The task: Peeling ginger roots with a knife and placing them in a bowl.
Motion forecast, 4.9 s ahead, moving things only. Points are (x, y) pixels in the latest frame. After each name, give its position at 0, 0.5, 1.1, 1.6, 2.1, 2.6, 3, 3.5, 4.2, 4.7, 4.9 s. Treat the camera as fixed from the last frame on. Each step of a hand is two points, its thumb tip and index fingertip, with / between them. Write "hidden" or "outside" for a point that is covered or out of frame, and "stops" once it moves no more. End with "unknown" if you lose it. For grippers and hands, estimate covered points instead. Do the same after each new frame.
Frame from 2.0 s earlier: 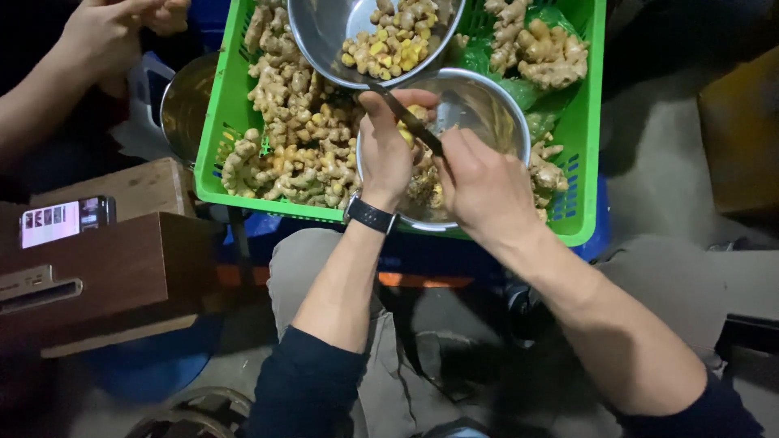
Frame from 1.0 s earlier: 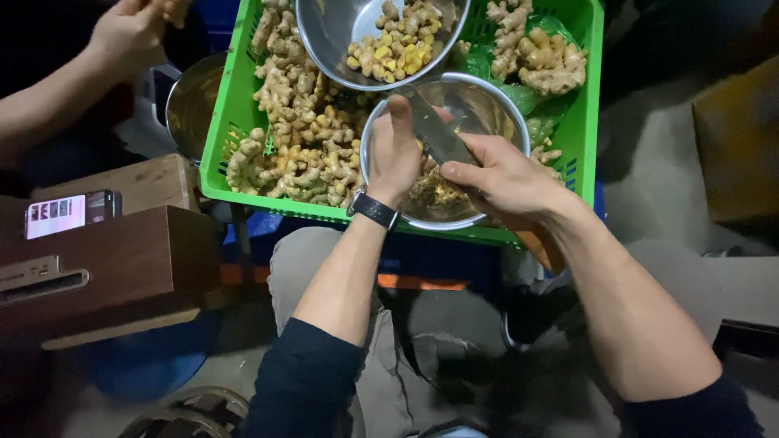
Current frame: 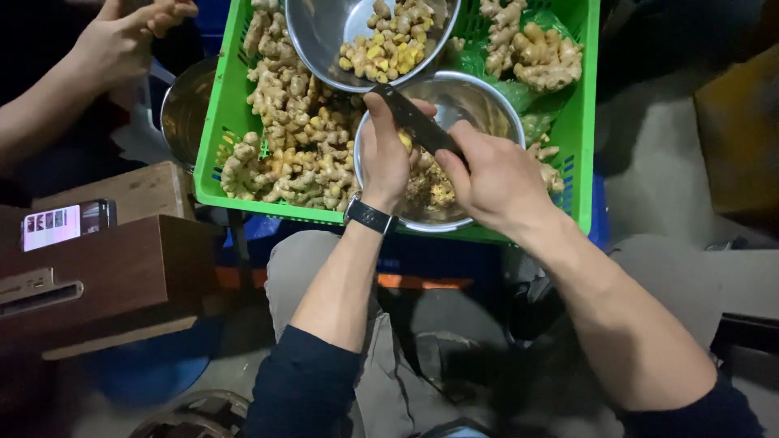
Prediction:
wide-bladed knife with wooden handle: (436, 137) (442, 126) (429, 135) (432, 140) (468, 117) (428, 143) (445, 141) (431, 147) (455, 113) (419, 144) (414, 143)
small partly peeled ginger piece: (405, 140) (405, 135) (415, 124) (405, 141) (423, 131) (416, 126) (412, 143) (421, 125) (412, 135) (403, 147) (399, 146)
left hand: (363, 99)/(435, 110) (364, 95)/(426, 100) (377, 91)/(436, 99) (366, 103)/(437, 105) (381, 111)/(448, 111) (370, 94)/(432, 113) (390, 94)/(435, 105) (399, 112)/(433, 106) (355, 101)/(430, 108) (360, 94)/(423, 112) (352, 93)/(402, 144)
right hand: (440, 157)/(452, 149) (444, 150)/(447, 150) (434, 151)/(448, 150) (431, 163)/(442, 161) (464, 142)/(469, 155) (435, 163)/(442, 153) (444, 158)/(448, 171) (437, 162)/(447, 165) (454, 124)/(486, 164) (429, 157)/(414, 121) (422, 155)/(408, 118)

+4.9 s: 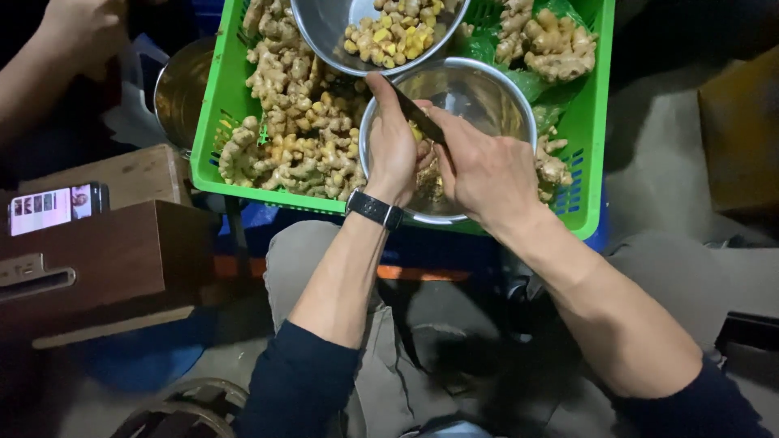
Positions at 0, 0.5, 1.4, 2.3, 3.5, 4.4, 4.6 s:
wide-bladed knife with wooden handle: (430, 129) (445, 112) (439, 129) (439, 131) (446, 128) (447, 124) (443, 131)
left hand: (369, 73)/(419, 129) (385, 75)/(446, 127) (393, 71)/(411, 140) (398, 73)/(418, 136) (399, 70)/(420, 130) (404, 70)/(401, 127) (404, 70)/(410, 127)
right hand: (437, 142)/(425, 103) (455, 131)/(451, 118) (447, 149)/(447, 129) (444, 151)/(442, 131) (438, 153)/(437, 119) (449, 146)/(447, 123) (439, 156)/(435, 121)

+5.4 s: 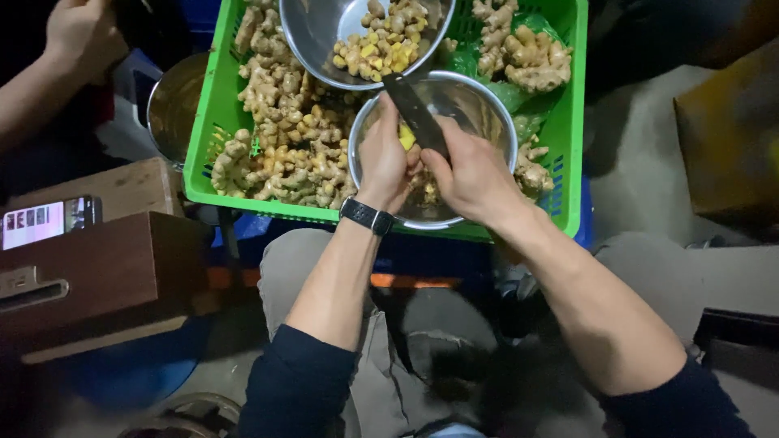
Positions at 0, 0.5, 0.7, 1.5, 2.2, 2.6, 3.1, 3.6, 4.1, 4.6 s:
wide-bladed knife with wooden handle: (428, 134) (430, 133) (429, 136) (430, 135) (437, 129) (439, 131) (443, 131) (442, 133) (460, 124) (445, 136)
left hand: (388, 95)/(413, 116) (406, 98)/(420, 122) (405, 96)/(416, 123) (399, 94)/(405, 129) (401, 93)/(404, 87) (401, 92)/(426, 101) (413, 88)/(428, 115) (420, 93)/(433, 122) (391, 88)/(422, 131) (410, 141)/(400, 134)
right hand: (425, 152)/(425, 126) (430, 157)/(429, 128) (420, 162)/(422, 125) (432, 158)/(429, 127) (427, 153)/(426, 118) (435, 155)/(431, 121) (439, 154)/(434, 120) (442, 153)/(438, 123) (452, 149)/(456, 108) (439, 152)/(441, 122)

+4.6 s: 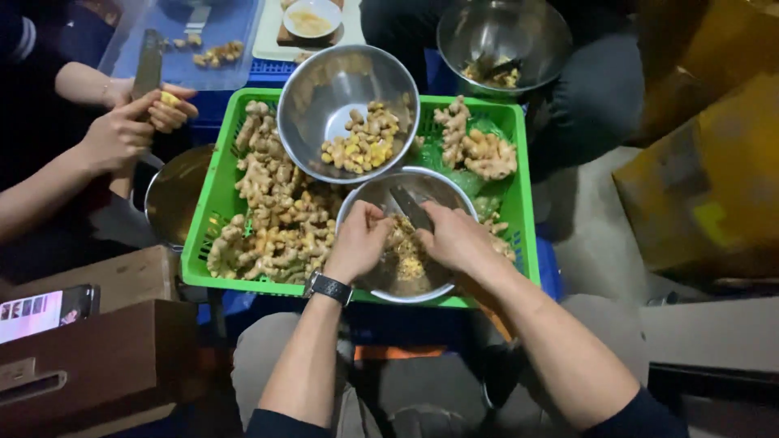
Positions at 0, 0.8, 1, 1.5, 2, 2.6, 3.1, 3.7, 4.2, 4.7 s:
wide-bladed knife with wooden handle: (420, 219) (434, 270) (434, 270) (434, 270) (434, 270) (419, 256) (436, 231) (424, 221) (413, 218) (423, 222)
small partly peeled ginger piece: (385, 228) (373, 224) (377, 224) (426, 218) (403, 209) (377, 196) (358, 189) (395, 215) (404, 225) (402, 221)
left hand: (391, 225)/(382, 218) (395, 227)/(390, 217) (399, 225)/(398, 217) (391, 215)/(392, 213) (402, 209)/(397, 193) (377, 202)/(373, 182) (357, 195)/(352, 177) (401, 224)/(390, 202) (407, 235)/(401, 218) (402, 232)/(399, 215)
right hand: (416, 233)/(416, 207) (426, 224)/(428, 208) (433, 235)/(426, 212) (436, 235)/(442, 211) (410, 216)/(420, 210) (416, 283)/(431, 252) (445, 240)/(446, 227) (415, 233)/(414, 233) (416, 239)/(410, 214) (421, 239)/(413, 212)

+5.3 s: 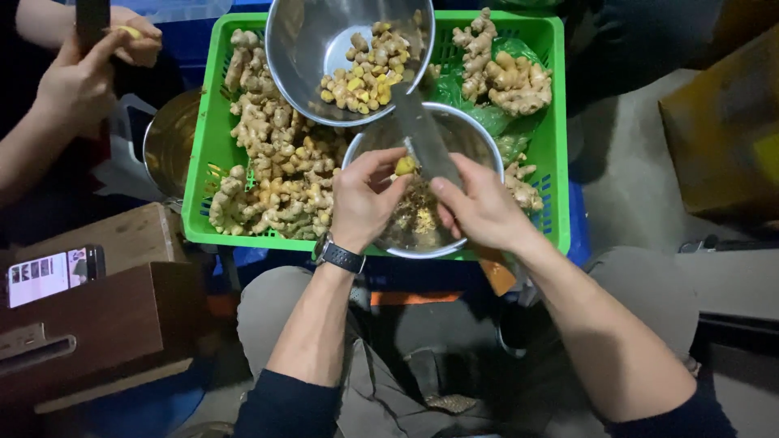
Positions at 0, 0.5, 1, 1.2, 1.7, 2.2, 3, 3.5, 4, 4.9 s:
wide-bladed knife with wooden handle: (436, 163) (429, 173) (435, 168) (448, 157) (436, 159) (447, 159) (429, 168) (437, 167) (464, 144) (437, 161)
left hand: (409, 174)/(405, 147) (410, 184)/(390, 157) (412, 190)/(397, 162) (412, 182)/(399, 141) (409, 186)/(391, 144) (407, 177)/(406, 143) (417, 188)/(403, 164) (417, 186)/(411, 163) (420, 182)/(416, 160) (396, 162)/(405, 155)
right hand: (435, 182)/(425, 182) (424, 191)/(422, 195) (431, 191)/(422, 177) (442, 177)/(435, 166) (435, 187)/(427, 175) (444, 182)/(444, 142) (433, 190)/(429, 166) (429, 196)/(429, 169) (456, 182)/(455, 175) (436, 177)/(437, 195)

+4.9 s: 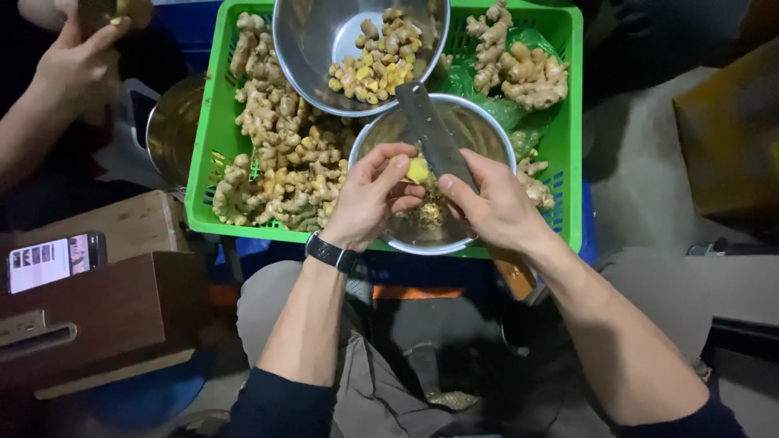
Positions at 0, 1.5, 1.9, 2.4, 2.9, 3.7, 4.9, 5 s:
wide-bladed knife with wooden handle: (447, 158) (439, 190) (442, 180) (445, 178) (443, 182) (450, 171) (444, 184) (448, 180)
small partly peeled ginger piece: (417, 170) (404, 194) (409, 194) (407, 180) (408, 186) (410, 177) (408, 194) (412, 194)
left hand: (403, 158)/(413, 151) (424, 216)/(411, 194) (426, 218)/(420, 188) (427, 195)/(416, 169) (438, 198)/(428, 172) (421, 186)/(416, 162) (429, 218)/(423, 186) (425, 218)/(421, 185)
right hand: (445, 174)/(446, 193) (441, 211)/(442, 215) (446, 198)/(448, 205) (440, 196)/(435, 198) (442, 203)/(441, 196) (445, 191)/(433, 193) (449, 201)/(455, 211) (445, 196)/(452, 204)

